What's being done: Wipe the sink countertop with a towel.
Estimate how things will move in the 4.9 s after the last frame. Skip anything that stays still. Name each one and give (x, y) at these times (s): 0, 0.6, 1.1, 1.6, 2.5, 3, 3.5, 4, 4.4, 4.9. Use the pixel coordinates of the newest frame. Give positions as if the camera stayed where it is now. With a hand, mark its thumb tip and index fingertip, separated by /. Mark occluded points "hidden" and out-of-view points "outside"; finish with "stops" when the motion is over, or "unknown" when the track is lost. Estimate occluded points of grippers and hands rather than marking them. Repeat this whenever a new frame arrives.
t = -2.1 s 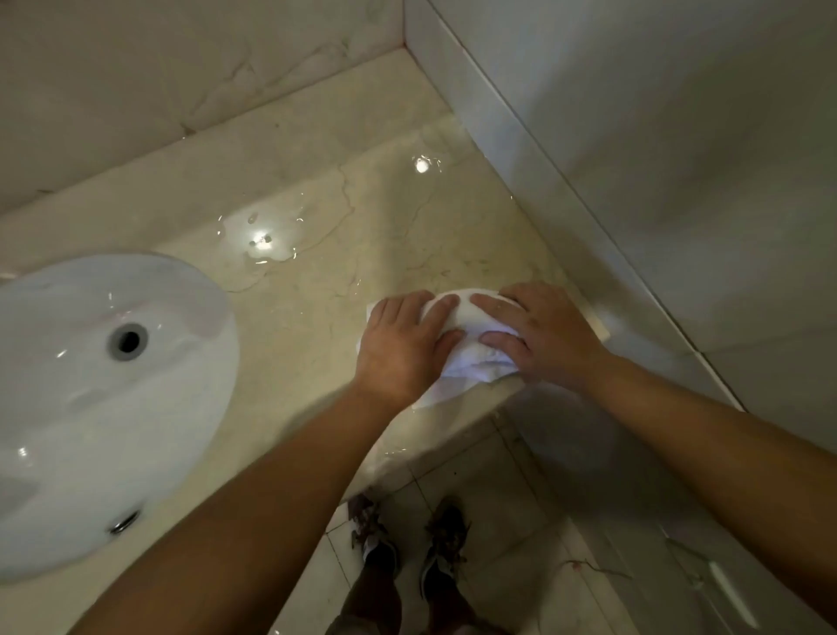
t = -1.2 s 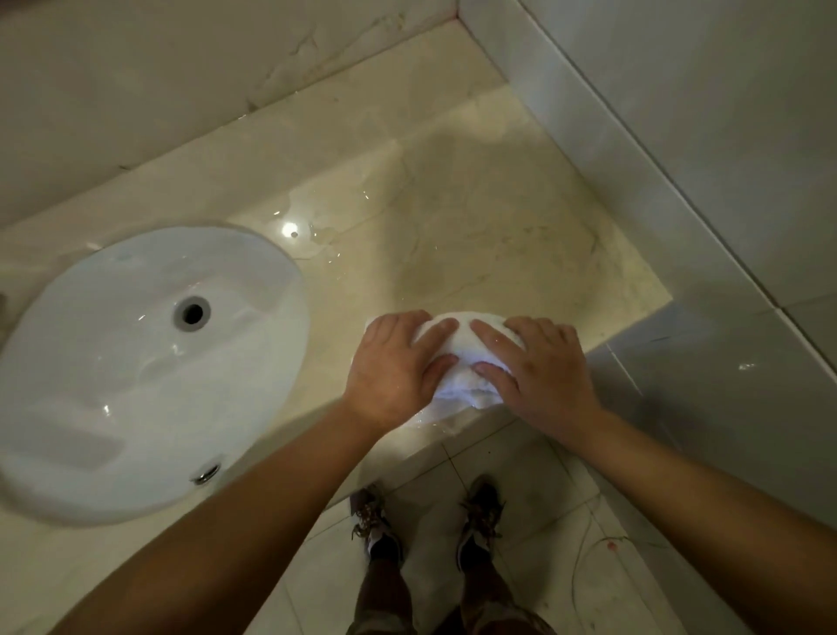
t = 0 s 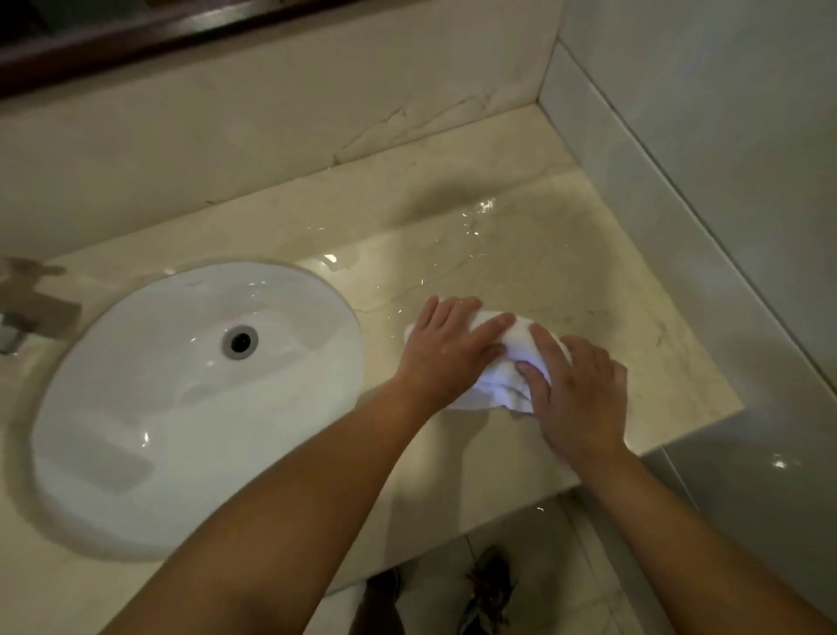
white towel: (507, 364) (430, 360) (502, 268) (382, 244) (365, 219) (377, 234) (342, 219) (380, 222) (307, 220) (336, 226)
left hand: (495, 338)/(495, 317) (411, 337)/(418, 316) (504, 250)/(522, 234) (373, 228)/(390, 214) (355, 201)/(369, 189) (366, 214)/(383, 202) (329, 204)/(339, 190) (366, 206)/(384, 196) (289, 209)/(305, 196) (320, 206)/(330, 191)
right hand: (527, 359)/(543, 329) (443, 375)/(460, 341) (501, 284)/(539, 265) (375, 277)/(404, 243) (368, 241)/(391, 214) (375, 253)/(403, 222) (350, 232)/(367, 202) (379, 242)/(402, 216) (314, 237)/(331, 210) (345, 231)/(358, 204)

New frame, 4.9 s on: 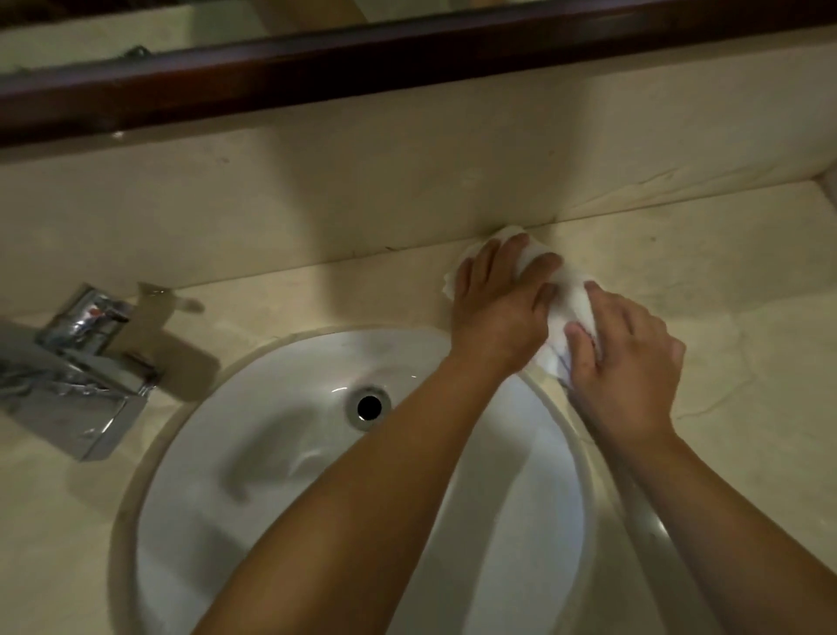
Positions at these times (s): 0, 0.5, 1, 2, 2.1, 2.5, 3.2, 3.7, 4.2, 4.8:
white towel: (556, 312) (420, 305) (454, 299) (285, 335) (285, 339) (487, 460) outside outside outside outside
left hand: (544, 284)/(548, 261) (398, 299)/(395, 275) (432, 279)/(431, 259) (303, 404)/(245, 308) (326, 423)/(255, 322) (421, 498)/(401, 445) outside/(669, 584) outside outside outside
right hand: (577, 326)/(591, 288) (444, 322)/(444, 285) (474, 305)/(475, 267) (354, 365)/(316, 298) (339, 360)/(320, 302) (571, 504)/(527, 429) outside outside outside outside

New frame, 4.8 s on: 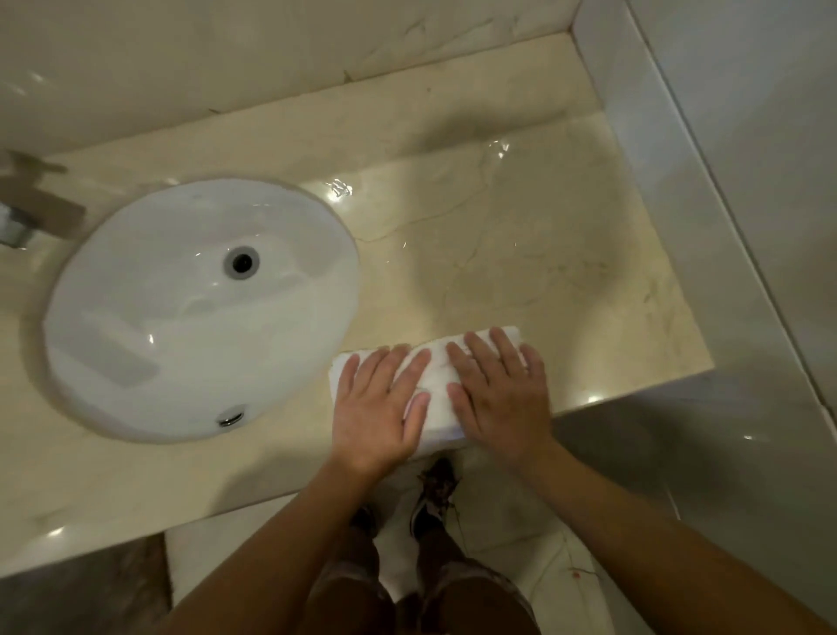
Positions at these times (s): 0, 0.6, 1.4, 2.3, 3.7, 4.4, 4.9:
white towel: (438, 390) (543, 378) (413, 411) (601, 355) (567, 257) (554, 235) (520, 115)
left hand: (420, 388)/(417, 355) (529, 381)/(516, 347) (396, 417)/(390, 382) (614, 377)/(587, 319) (567, 258)/(545, 226) (548, 236)/(528, 210) (517, 103)/(498, 92)
right hand: (454, 375)/(460, 344) (562, 370)/(565, 333) (436, 406)/(438, 369) (632, 344)/(629, 316) (597, 237)/(593, 213) (583, 223)/(583, 200) (543, 90)/(544, 83)

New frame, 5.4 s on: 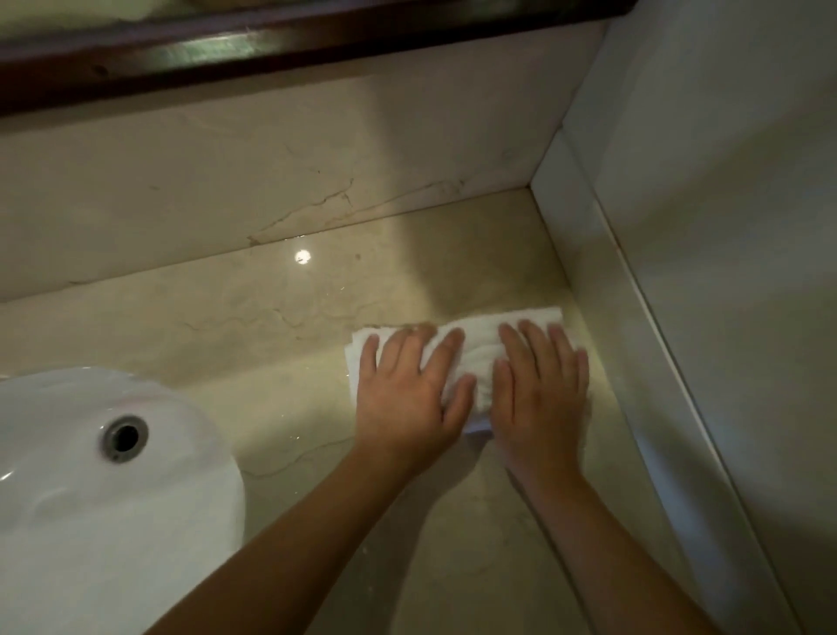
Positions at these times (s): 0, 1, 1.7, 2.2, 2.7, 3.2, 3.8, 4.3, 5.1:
white towel: (473, 369) (308, 273) (319, 363) (306, 337) (312, 337) (352, 499) (382, 621) outside outside
left hand: (464, 371)/(447, 332) (286, 264)/(283, 242) (285, 353)/(282, 325) (271, 332)/(275, 309) (278, 334)/(277, 308) (317, 506)/(313, 464) outside/(341, 587) outside outside
right hand: (507, 359)/(508, 327) (329, 250)/(346, 233) (327, 361)/(351, 308) (315, 341)/(339, 294) (320, 330)/(338, 289) (367, 498)/(382, 435) (403, 631)/(415, 551) outside/(375, 625) outside

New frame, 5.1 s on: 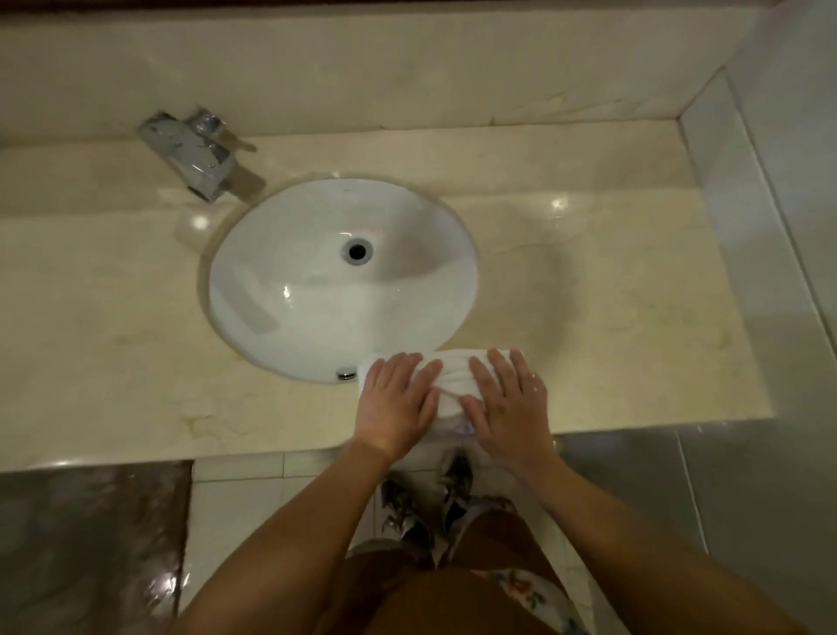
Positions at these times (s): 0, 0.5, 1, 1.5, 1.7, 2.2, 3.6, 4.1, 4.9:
white towel: (451, 386) (390, 400) (381, 404) (303, 414) (310, 412) (114, 412) (62, 322) (119, 389) (93, 331)
left hand: (431, 389)/(429, 366) (365, 398)/(363, 375) (360, 404)/(363, 383) (280, 416)/(287, 391) (286, 415)/(295, 390) (82, 416)/(95, 396) (22, 314)/(43, 300) (87, 383)/(103, 360) (61, 331)/(74, 309)
right hand: (467, 391)/(477, 364) (408, 411)/(415, 370) (397, 415)/(414, 381) (320, 425)/(337, 387) (324, 420)/(347, 390) (122, 404)/(153, 378) (68, 329)/(96, 292) (131, 400)/(154, 356) (111, 346)/(127, 308)

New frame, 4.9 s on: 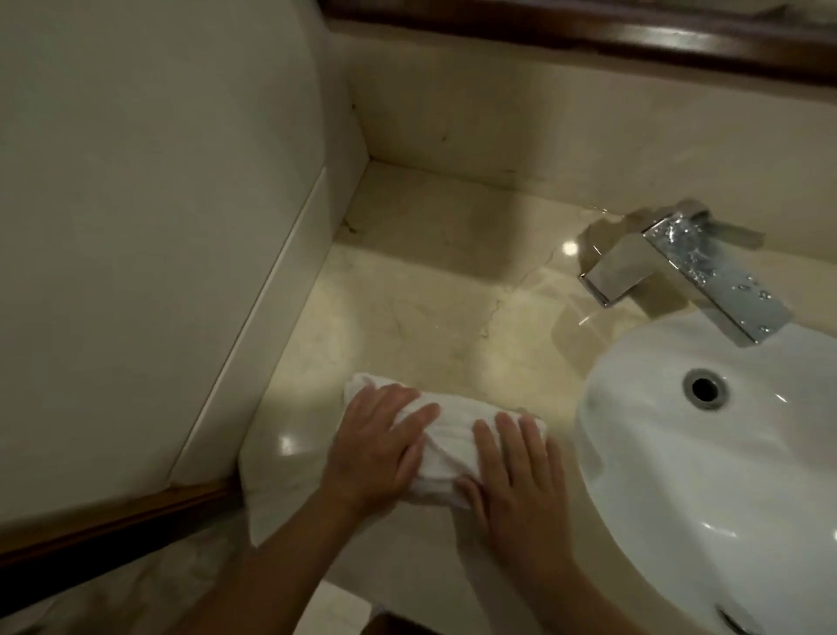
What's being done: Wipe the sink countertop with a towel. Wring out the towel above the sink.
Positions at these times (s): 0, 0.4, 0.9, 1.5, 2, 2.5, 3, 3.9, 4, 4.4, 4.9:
white towel: (449, 443) (408, 305) (482, 223) (473, 369) (508, 434) (702, 524) outside outside outside hidden hidden
left hand: (418, 432)/(429, 401) (383, 283)/(393, 271) (460, 196)/(468, 188) (459, 365)/(423, 315) (455, 407)/(430, 374) (627, 440)/(633, 430) outside unknown
right hand: (465, 470)/(487, 423) (423, 315)/(448, 283) (495, 236)/(522, 211) (498, 414)/(525, 371) (541, 462)/(580, 439) (745, 542)/(764, 515) outside unknown

